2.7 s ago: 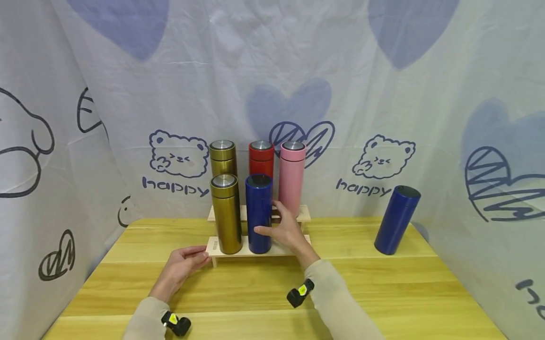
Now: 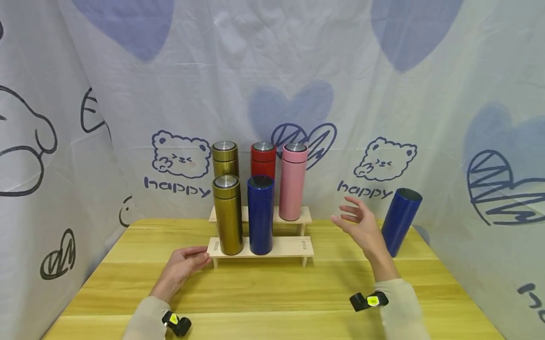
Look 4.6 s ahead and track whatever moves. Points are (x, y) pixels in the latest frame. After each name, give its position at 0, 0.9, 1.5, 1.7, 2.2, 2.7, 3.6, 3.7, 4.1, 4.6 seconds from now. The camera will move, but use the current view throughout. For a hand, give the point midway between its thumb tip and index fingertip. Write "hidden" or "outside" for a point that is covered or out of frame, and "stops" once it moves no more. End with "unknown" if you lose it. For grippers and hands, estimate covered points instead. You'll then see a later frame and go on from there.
right hand: (333, 205) (373, 214) (389, 219) (393, 221) (401, 224) (397, 221) (393, 216) stops

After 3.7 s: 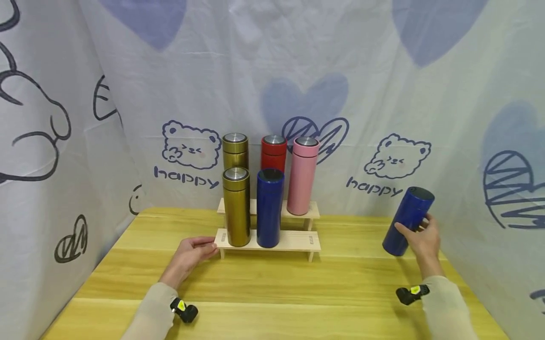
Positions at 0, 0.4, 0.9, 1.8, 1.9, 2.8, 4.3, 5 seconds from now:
blue thermos bottle: (408, 221) (407, 221) (408, 221) (394, 217) (392, 216) (375, 214) (351, 212) (337, 211)
right hand: (403, 215) (402, 216) (400, 217) (388, 210) (385, 210) (370, 207) (345, 205) (331, 205)

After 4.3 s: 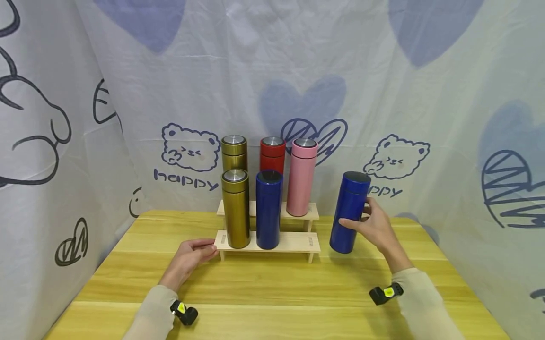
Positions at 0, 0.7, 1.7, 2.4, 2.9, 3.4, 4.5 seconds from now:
blue thermos bottle: (350, 212) (336, 212) (317, 212) (309, 210) (305, 210) (302, 211) (299, 211)
right hand: (344, 205) (331, 206) (312, 205) (304, 205) (300, 205) (298, 206) (295, 207)

